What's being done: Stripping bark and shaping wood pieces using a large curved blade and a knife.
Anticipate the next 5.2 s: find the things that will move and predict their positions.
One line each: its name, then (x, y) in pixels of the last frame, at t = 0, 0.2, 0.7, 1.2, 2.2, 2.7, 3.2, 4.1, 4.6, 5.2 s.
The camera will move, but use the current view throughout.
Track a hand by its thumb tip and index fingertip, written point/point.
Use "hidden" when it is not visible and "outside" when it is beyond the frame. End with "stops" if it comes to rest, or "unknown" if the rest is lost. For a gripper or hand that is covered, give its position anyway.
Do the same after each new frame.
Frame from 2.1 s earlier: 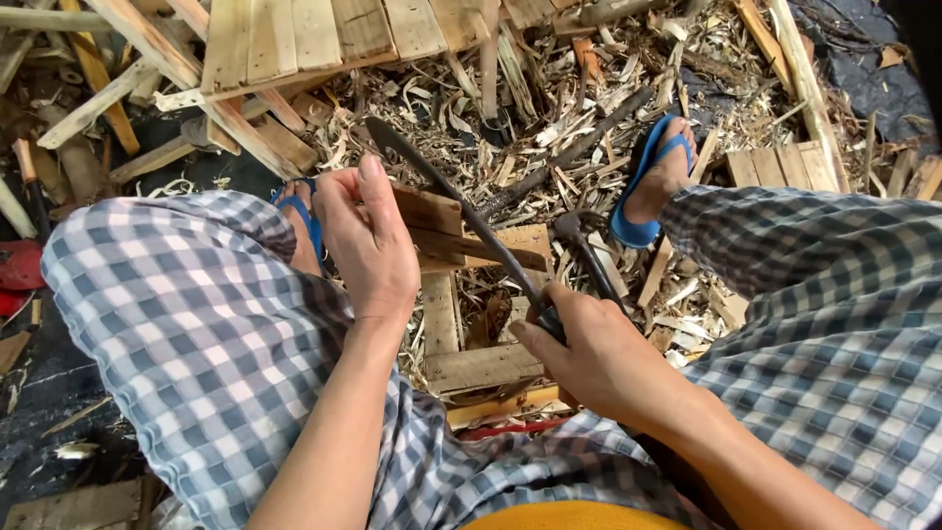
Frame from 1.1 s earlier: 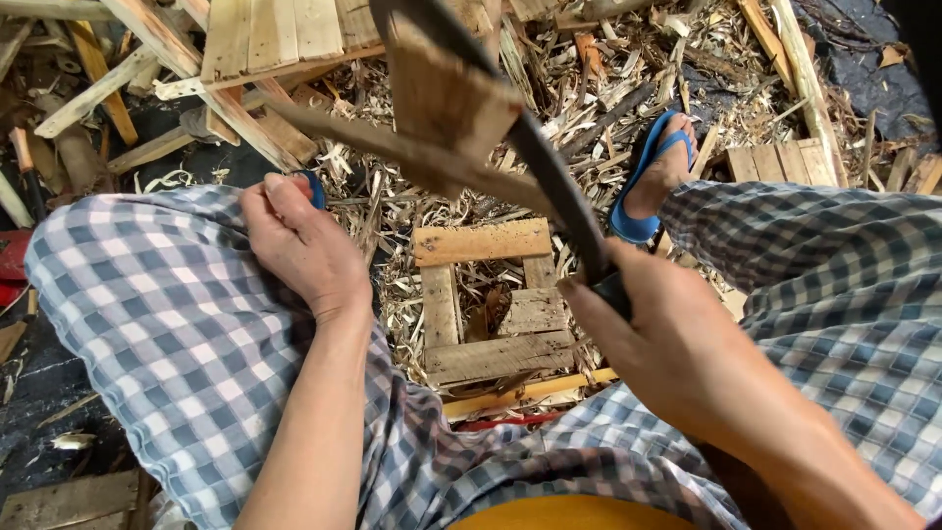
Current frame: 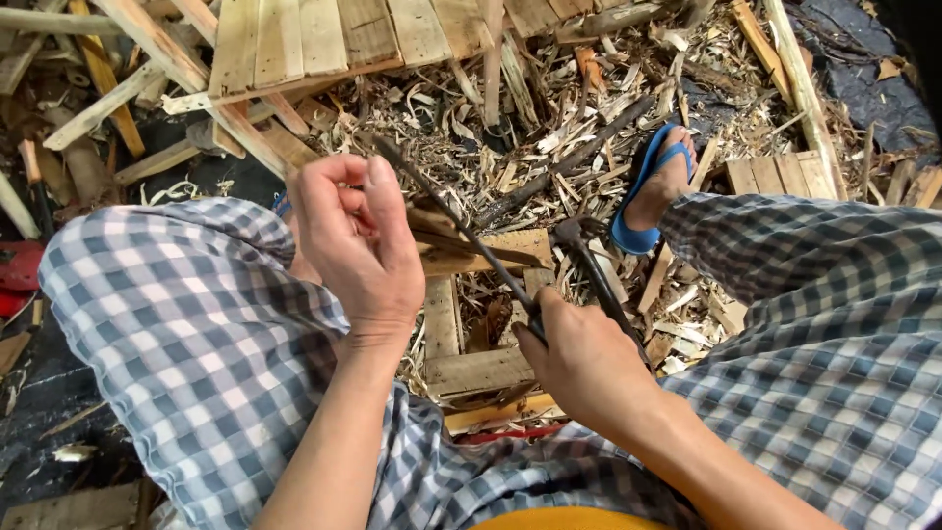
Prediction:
large curved billhook blade: (497, 266) (498, 268) (487, 281) (486, 287) (489, 277) (492, 276) (499, 279) (506, 276) (520, 264) (522, 260)
two wooden boards nailed in a cross: (439, 238) (444, 241) (438, 251) (429, 252) (428, 252) (430, 252) (431, 252) (443, 246) (449, 231) (447, 218)
left hand: (369, 161)/(367, 176) (387, 172)/(384, 200) (372, 206)/(367, 198) (387, 212)/(399, 276) (392, 215)/(400, 269) (399, 211)/(401, 264) (402, 214)/(404, 263) (407, 194)/(432, 252) (417, 176)/(432, 222) (409, 147)/(422, 217)
right hand: (518, 339)/(537, 318) (523, 339)/(538, 317) (512, 347)/(535, 361) (496, 357)/(542, 372) (508, 368)/(518, 377) (510, 366)/(536, 378) (517, 368)/(564, 376) (532, 354)/(561, 353) (538, 344)/(556, 357) (546, 356)/(562, 363)

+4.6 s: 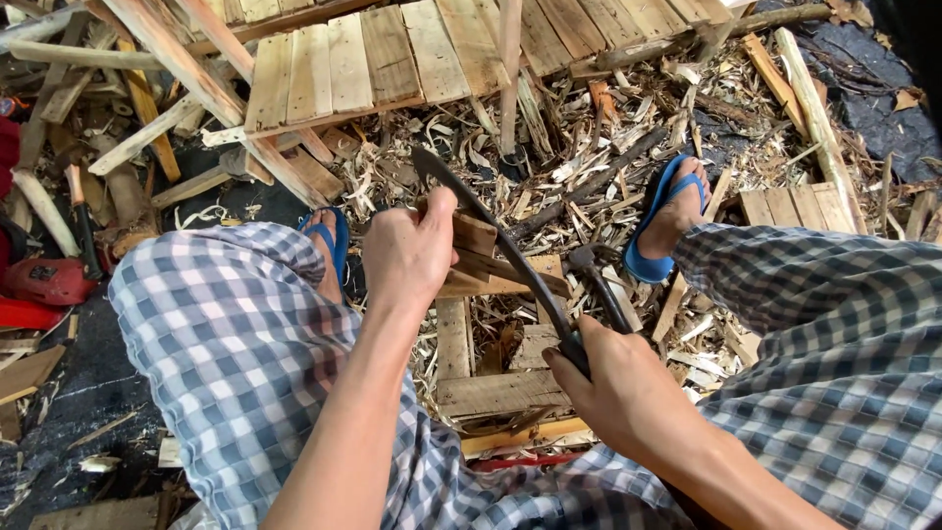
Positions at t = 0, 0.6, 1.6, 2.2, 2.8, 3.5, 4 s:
large curved billhook blade: (536, 284) (539, 280) (553, 251) (556, 225) (564, 184) (489, 311) (481, 327)
two wooden boards nailed in a cross: (468, 250) (468, 239) (461, 202) (445, 169) (437, 128) (440, 273) (441, 284)
left hand: (440, 197)/(452, 242) (435, 172)/(444, 237) (247, 192)/(299, 219) (280, 225)/(253, 214) (269, 222)/(251, 212) (301, 202)/(285, 207) (377, 278)/(387, 285)
right hand: (553, 363)/(570, 376) (560, 375)/(576, 382) (569, 342)/(580, 360) (567, 334)/(576, 354) (574, 311)/(580, 318) (524, 370)/(547, 371) (513, 388)/(537, 398)

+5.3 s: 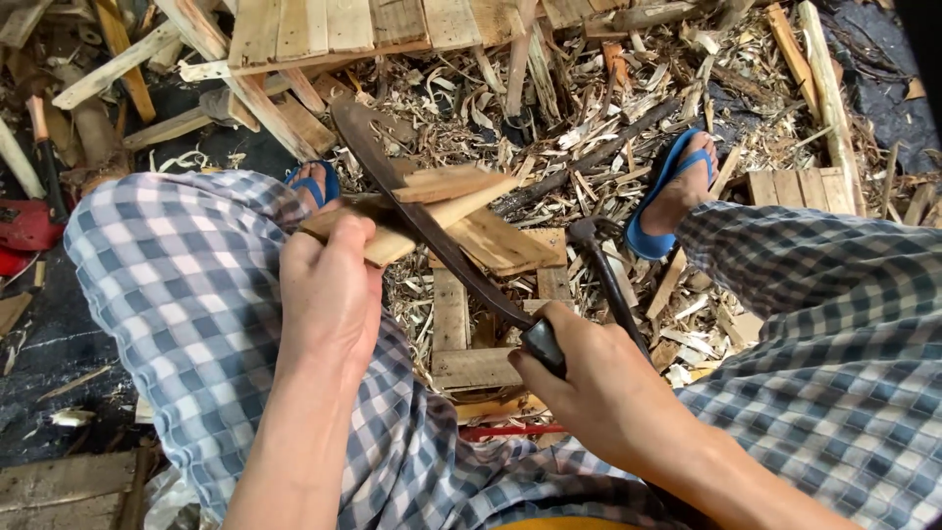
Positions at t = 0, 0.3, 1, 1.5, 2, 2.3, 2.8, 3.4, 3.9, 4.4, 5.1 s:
large curved billhook blade: (474, 280) (489, 274) (496, 263) (553, 218) (651, 212) (629, 233) (597, 259) (621, 239) (619, 240) (578, 195) (577, 168)
two wooden boards nailed in a cross: (439, 213) (453, 187) (456, 160) (465, 139) (488, 150) (494, 187) (459, 204) (495, 196) (493, 194) (450, 181) (455, 180)
left hand: (369, 226)/(363, 234) (368, 213)/(363, 201) (306, 149)/(341, 143) (282, 148)/(350, 151) (344, 192)/(395, 199) (353, 190)/(392, 208) (348, 218)/(376, 233) (389, 214)/(390, 222) (386, 222)/(395, 231) (353, 231)/(367, 250) (385, 236)/(396, 258)
right hand: (522, 367)/(543, 368) (539, 379)/(556, 373) (553, 386)/(566, 391) (591, 364)/(624, 383) (694, 340)/(713, 359) (654, 334)/(683, 366) (594, 379)/(637, 400) (625, 347)/(650, 369) (621, 339)/(653, 366) (581, 309)/(599, 322) (567, 290)/(582, 303)

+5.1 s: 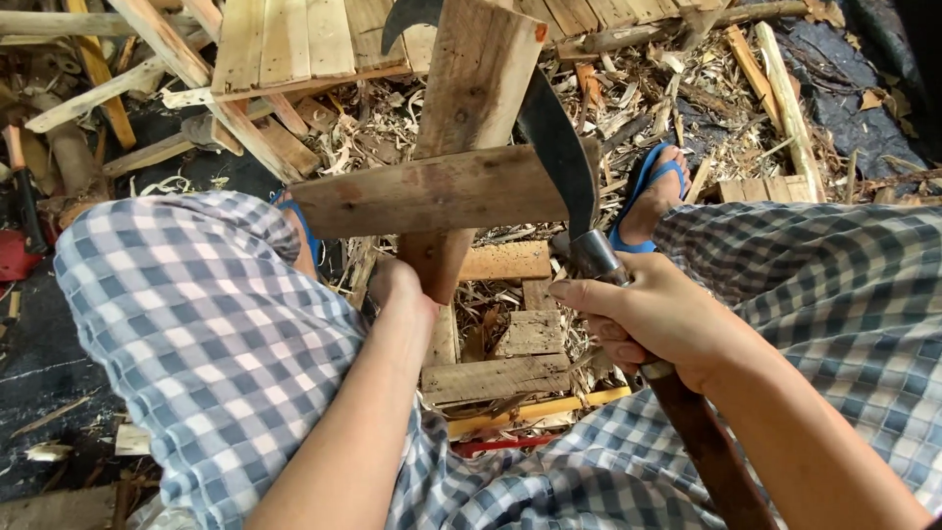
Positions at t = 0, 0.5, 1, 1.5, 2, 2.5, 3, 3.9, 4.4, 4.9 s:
large curved billhook blade: (568, 174) (539, 210) (513, 242) (508, 253) (515, 246) (521, 251) (514, 253) (527, 255) (523, 257) (519, 261)
two wooden boards nailed in a cross: (449, 188) (436, 208) (434, 229) (436, 232) (436, 220) (442, 220) (446, 231) stops
left hand: (379, 245)/(390, 268) (423, 230)/(414, 243) (369, 245)/(425, 238) (400, 213)/(418, 224) (396, 192)/(400, 230) (400, 186)/(410, 220) (411, 201)/(419, 233) (412, 202)/(425, 228) (402, 210)/(421, 244) (363, 240)/(378, 240)
right hand: (561, 293)/(576, 306) (555, 326)/(569, 325) (536, 347)/(569, 366) (533, 311)/(562, 342) (527, 307)/(533, 295) (534, 313)/(537, 313) (528, 316)/(535, 323) (535, 321)/(538, 327) (537, 326)/(537, 327) (528, 327)/(535, 341)

